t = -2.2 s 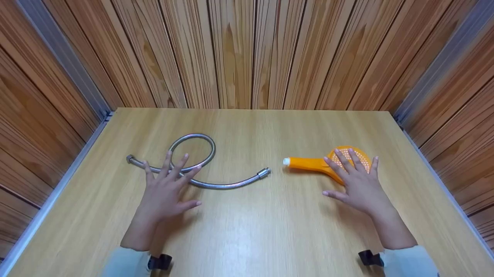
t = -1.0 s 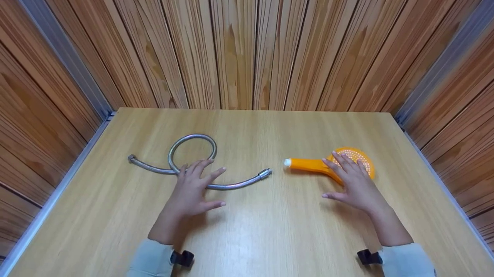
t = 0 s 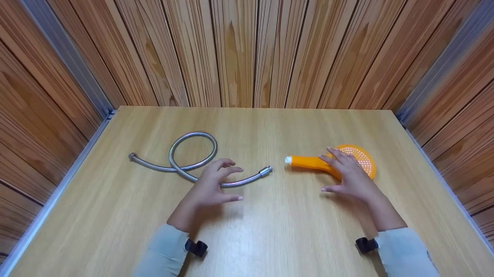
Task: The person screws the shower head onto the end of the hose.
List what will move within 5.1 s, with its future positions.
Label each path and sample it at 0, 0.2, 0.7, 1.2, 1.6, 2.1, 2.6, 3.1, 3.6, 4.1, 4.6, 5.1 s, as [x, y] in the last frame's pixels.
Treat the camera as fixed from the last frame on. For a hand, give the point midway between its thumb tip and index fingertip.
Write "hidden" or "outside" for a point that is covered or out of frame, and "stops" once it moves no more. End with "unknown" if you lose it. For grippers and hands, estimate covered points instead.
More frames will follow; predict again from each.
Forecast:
left hand: [247, 184] [252, 184] [259, 181] [261, 177] [263, 176] [264, 176] [265, 176] [269, 175] [269, 172] [271, 172] stops

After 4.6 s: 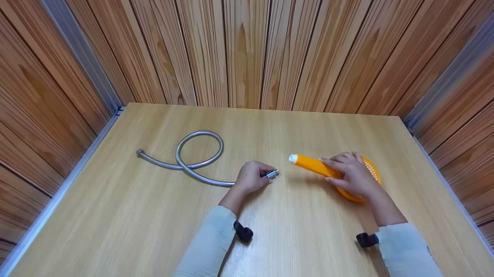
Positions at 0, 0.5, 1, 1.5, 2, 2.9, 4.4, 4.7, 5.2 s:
orange shower head: [326, 169] [325, 172] [324, 172] [320, 173] [314, 173] stops
right hand: [326, 171] [325, 174] [324, 174] [319, 175] [313, 175] stops

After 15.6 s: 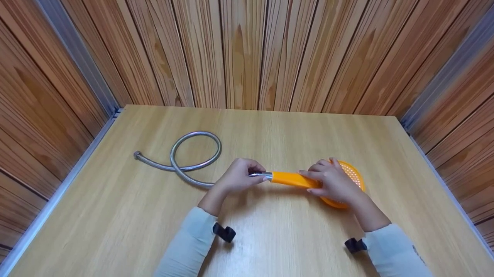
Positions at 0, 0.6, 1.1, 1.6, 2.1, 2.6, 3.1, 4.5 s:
left hand: [271, 176] [270, 176] [272, 177] [273, 176] [272, 176] [269, 174] [261, 174] [258, 176]
right hand: [306, 183] [306, 181] [308, 181] [308, 182] [310, 181] [311, 179] [314, 177] [315, 173]

